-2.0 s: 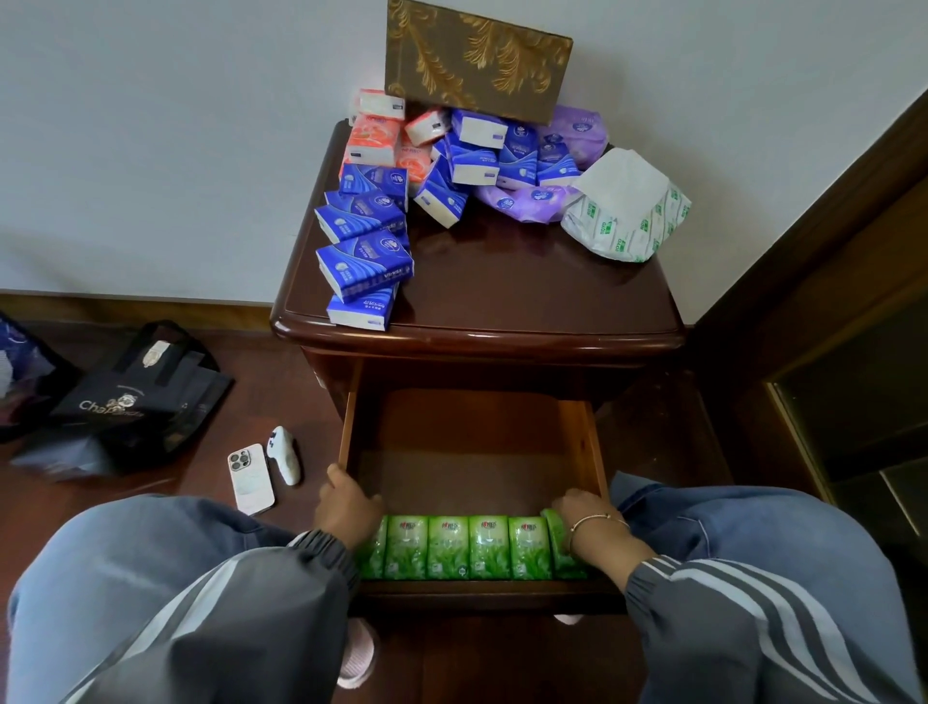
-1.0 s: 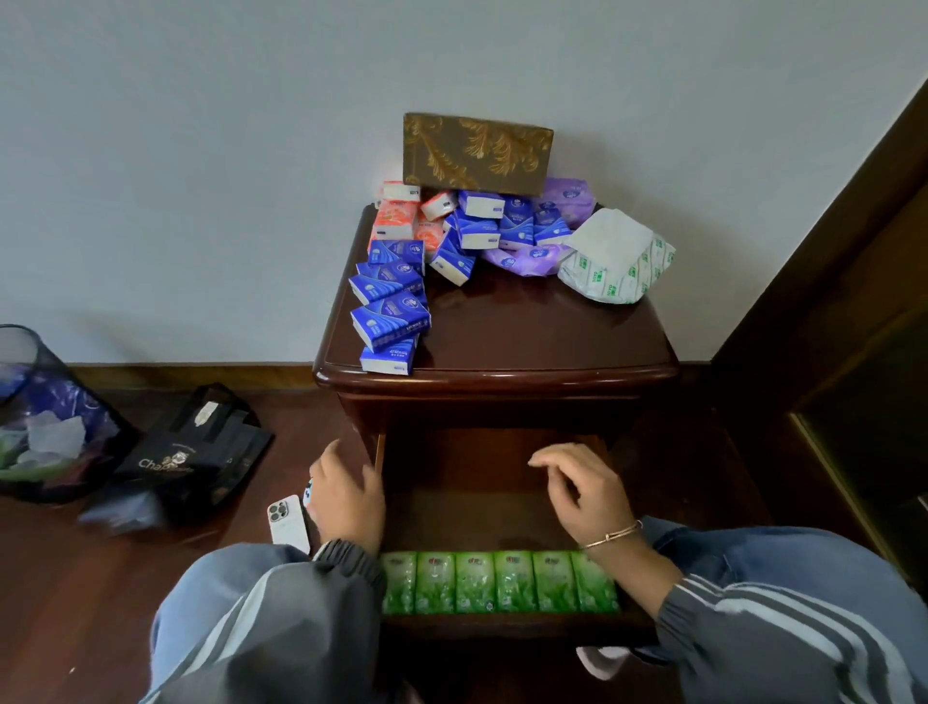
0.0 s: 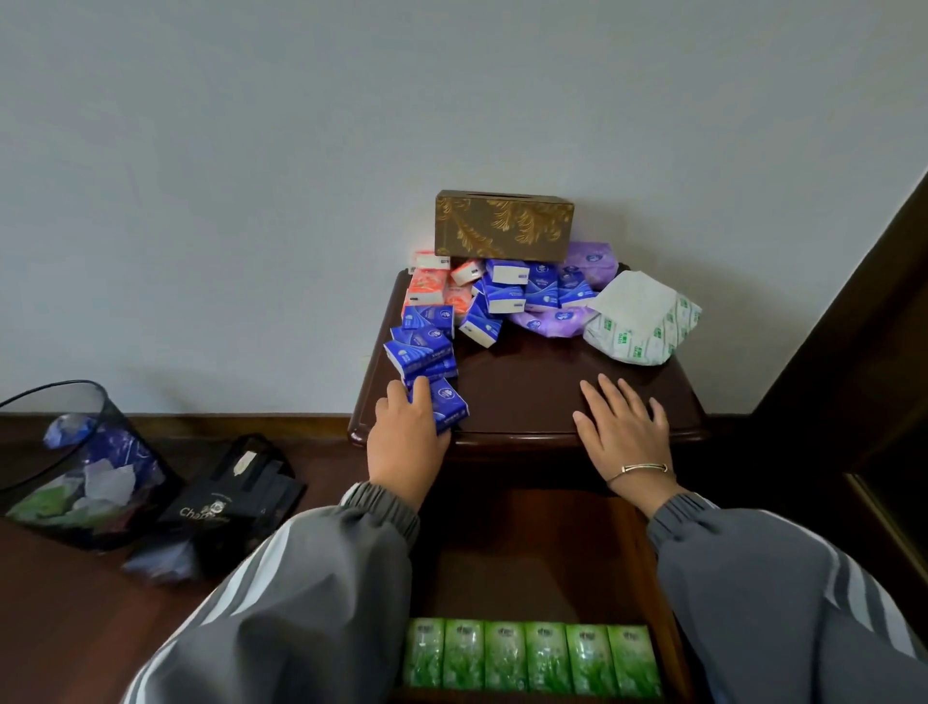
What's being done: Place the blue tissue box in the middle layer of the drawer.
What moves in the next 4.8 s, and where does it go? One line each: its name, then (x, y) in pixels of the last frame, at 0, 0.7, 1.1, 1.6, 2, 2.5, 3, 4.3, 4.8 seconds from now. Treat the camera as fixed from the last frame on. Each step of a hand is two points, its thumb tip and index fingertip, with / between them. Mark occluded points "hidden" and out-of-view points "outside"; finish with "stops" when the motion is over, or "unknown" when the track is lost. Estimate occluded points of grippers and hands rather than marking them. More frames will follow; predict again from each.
pair of blue tissue packs: (438, 402) (320, 425) (320, 447) (318, 508) (330, 541) (310, 538) (313, 529) stops
pair of blue tissue packs: (420, 351) (408, 354) (427, 367) (431, 376) (451, 394) (464, 585) (461, 580) (455, 577) (467, 570)
left hand: (447, 420)/(422, 377) (351, 439)/(325, 388) (359, 459)/(333, 413) (354, 510)/(320, 475) (361, 541)/(325, 515) (337, 529)/(304, 519) (339, 523)/(309, 514) stops
right hand: (580, 415)/(587, 384) (427, 359)/(394, 313) (438, 389)/(420, 343) (443, 397)/(428, 356) (452, 417)/(453, 375) (466, 598)/(458, 560) (460, 606)/(466, 553) (460, 573)/(469, 551) (490, 560)/(493, 558)

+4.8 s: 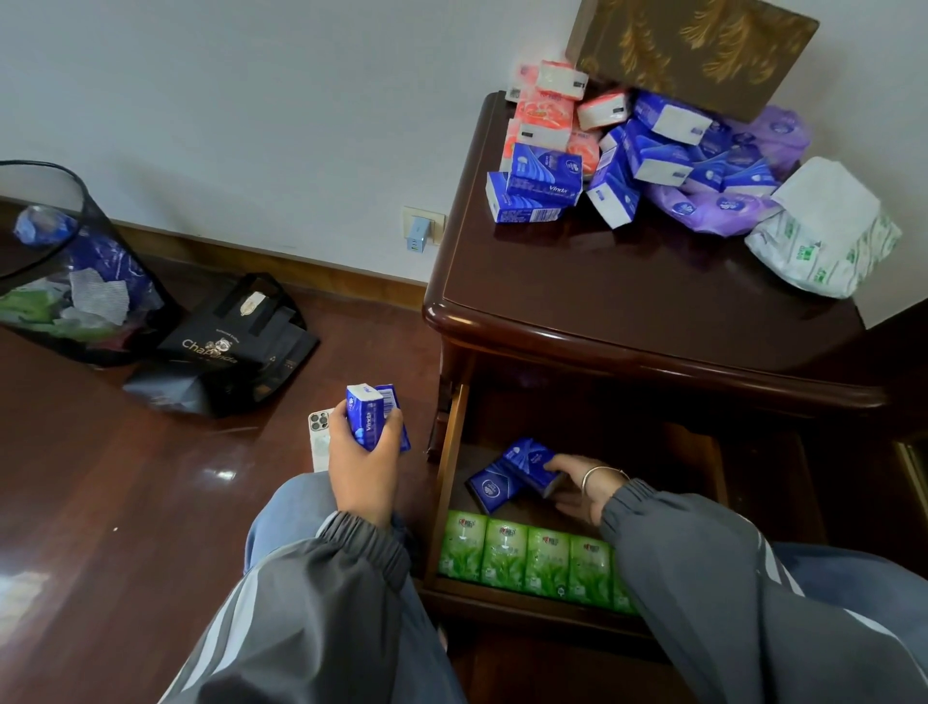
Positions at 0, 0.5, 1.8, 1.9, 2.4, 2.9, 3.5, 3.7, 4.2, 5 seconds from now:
pair of blue tissue packs: (371, 415) (372, 416) (425, 424) (441, 432) (504, 449) (562, 484) (559, 500) (534, 485) (512, 491) (513, 490)
pair of blue tissue packs: (515, 473) (501, 481) (474, 484) stops
left hand: (394, 411)/(360, 396) (395, 408)/(361, 394) (441, 419)/(437, 406) (450, 418)/(459, 407) (453, 417)/(505, 423) (533, 458)/(564, 469) (452, 474)/(438, 464) (451, 484)/(446, 476) (448, 471)/(442, 465) (438, 460)/(432, 449)
right hand: (542, 470)/(544, 467) (499, 496)/(497, 498) (476, 439)/(472, 425) (470, 446)/(467, 425) (540, 486)/(536, 443) (580, 509)/(579, 464) (561, 506)/(563, 492) (536, 489)/(538, 482) (520, 493)/(521, 488) (549, 482)/(542, 459)

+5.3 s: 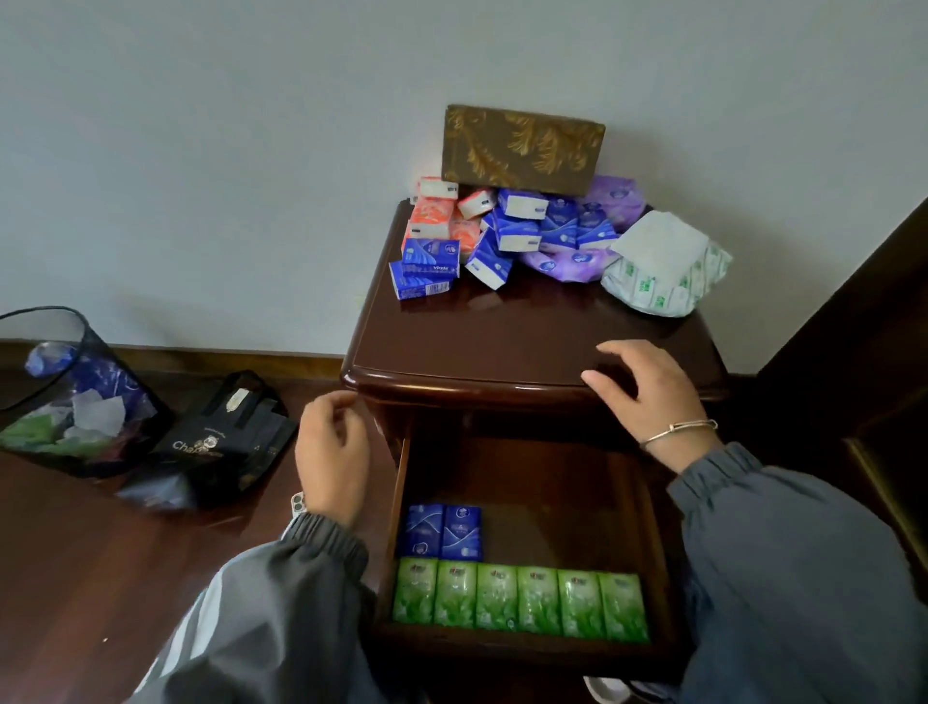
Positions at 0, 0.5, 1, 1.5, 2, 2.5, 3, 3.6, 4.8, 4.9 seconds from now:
blue tissue pack: (431, 257) (439, 257) (430, 288) (428, 287) (428, 283) (420, 283) (359, 403) (366, 462) (361, 450) (362, 450)
blue tissue pack: (419, 283) (435, 287) (432, 317) (429, 317) (428, 312) (421, 309) (388, 417) (390, 475) stops
pair of blue tissue packs: (519, 221) (519, 221) (519, 221) (507, 220) (506, 219) (537, 252) (520, 487) (500, 530) stops
left hand: (346, 413)/(352, 395) (448, 291)/(431, 236) (444, 316)/(418, 290) (438, 313)/(414, 286) (434, 308)/(411, 270) (432, 301)/(400, 266) (372, 410)/(354, 386) (372, 453)/(376, 453) (369, 436)/(378, 440) (369, 435)/(377, 438)
right hand: (587, 373)/(599, 347) (587, 360)/(605, 331) (589, 359)/(605, 336) (508, 253)/(511, 193) (525, 240)/(519, 205) (564, 278)/(554, 231) (540, 520)/(530, 466) (502, 550)/(498, 508) (503, 549)/(520, 509) (502, 525)/(522, 480)

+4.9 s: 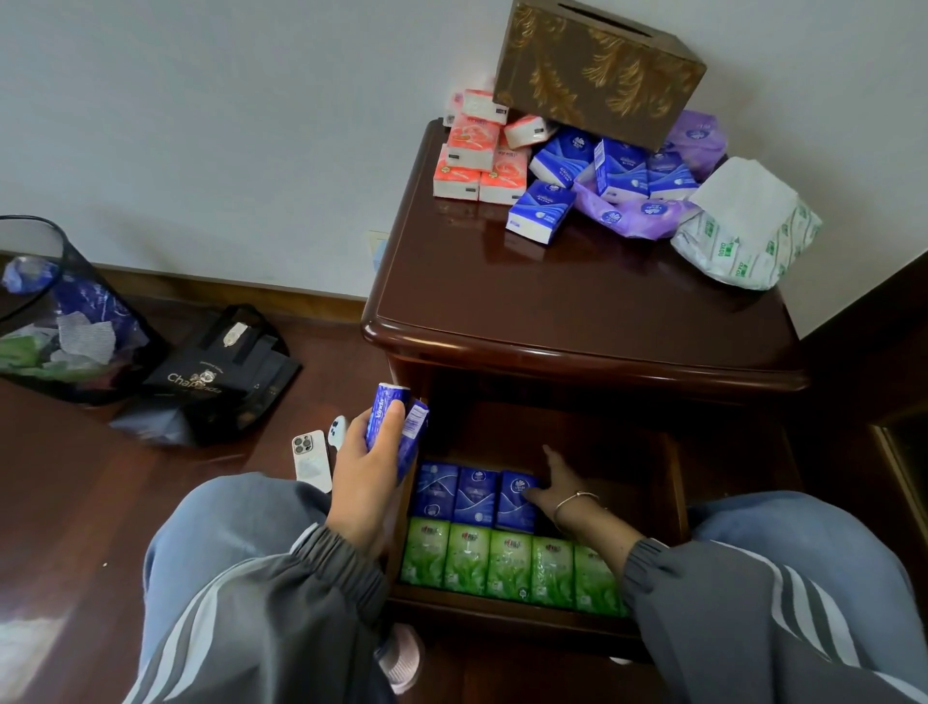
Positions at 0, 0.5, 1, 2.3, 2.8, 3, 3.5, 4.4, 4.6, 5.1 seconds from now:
blue tissue pack: (384, 414) (401, 417) (431, 421) (390, 417) (373, 423) (373, 424) (405, 423) (474, 447) (503, 459) (565, 506)
blue tissue pack: (412, 434) (427, 438) (459, 444) (438, 479) (438, 479) (437, 480) (568, 475) (562, 523) (562, 523) hidden
left hand: (394, 398)/(401, 401) (410, 405)/(415, 406) (444, 417)/(442, 409) (407, 418)/(391, 424) (396, 427)/(358, 429) (396, 426)/(356, 432) (432, 423)/(399, 410) (466, 456)/(460, 431) (495, 476)/(493, 451) (438, 509)/(408, 499)
right hand: (520, 493)/(542, 447) (525, 503)/(514, 471) (504, 441)/(503, 444) (527, 510)/(533, 479) (446, 473)/(464, 434) (446, 479)/(460, 447) (576, 465)/(583, 451) (518, 442)/(516, 452) (516, 463)/(522, 449) (575, 507)/(587, 503)

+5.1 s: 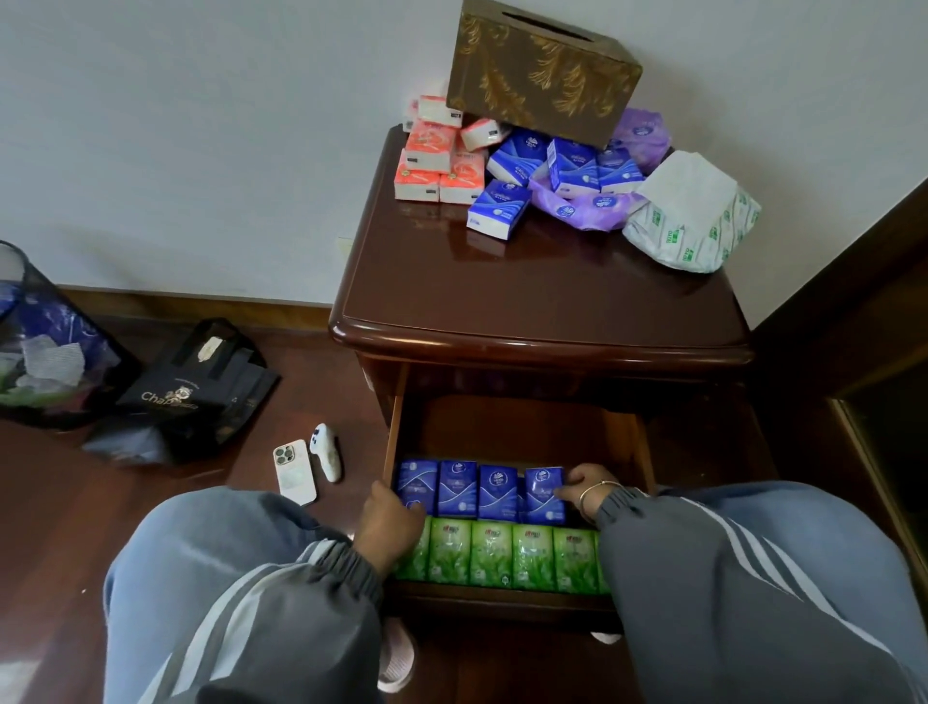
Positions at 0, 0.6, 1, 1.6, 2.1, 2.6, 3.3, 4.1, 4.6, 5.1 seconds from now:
pair of blue tissue packs: (594, 168) (594, 168) (594, 168) (594, 168) (615, 158) (588, 172) (596, 187) (590, 173) (581, 171) (589, 179)
white and green soft tissue pack: (692, 212) (692, 212) (692, 212) (696, 192) (705, 194) (688, 213) (689, 220) (680, 238) stops
left hand: (418, 504)/(388, 497) (424, 498)/(389, 491) (411, 477)/(390, 460) (432, 273)/(430, 246) (621, 169)/(622, 150) (624, 195)/(621, 181) (645, 204)/(586, 170) (619, 181)/(592, 164) (617, 176)/(602, 159) (598, 200)/(566, 147)
right hand: (552, 493)/(564, 488) (539, 502)/(544, 486) (573, 416)/(574, 389) (623, 287)/(637, 260) (644, 282)/(647, 267) (647, 291)/(664, 260) (657, 287)/(662, 271) (659, 290)/(658, 271) stops

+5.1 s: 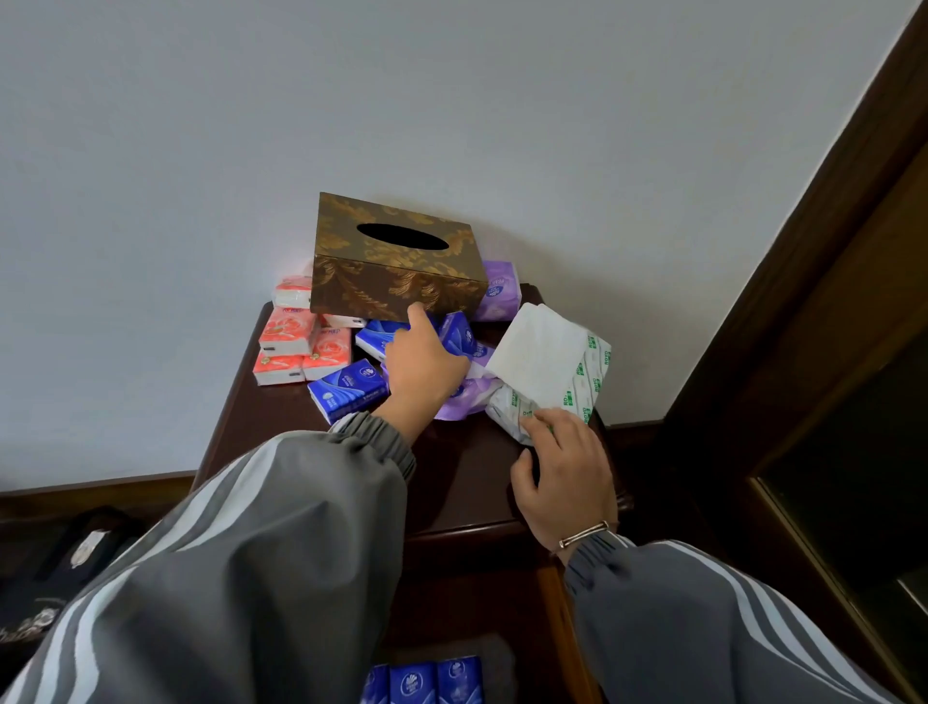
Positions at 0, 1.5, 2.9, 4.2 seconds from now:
pair of blue tissue packs: (452, 337) (251, 404) (263, 404) (244, 403)
brown box with gold leaf pattern: (397, 258) (386, 263) (506, 306) (497, 297)
left hand: (460, 360)/(422, 315) (252, 416)/(211, 387) (262, 418)/(224, 389) (247, 417)/(202, 389)
right hand: (527, 454)/(528, 425) (415, 284)/(418, 236) (456, 303)/(483, 265) (357, 343)/(401, 297)

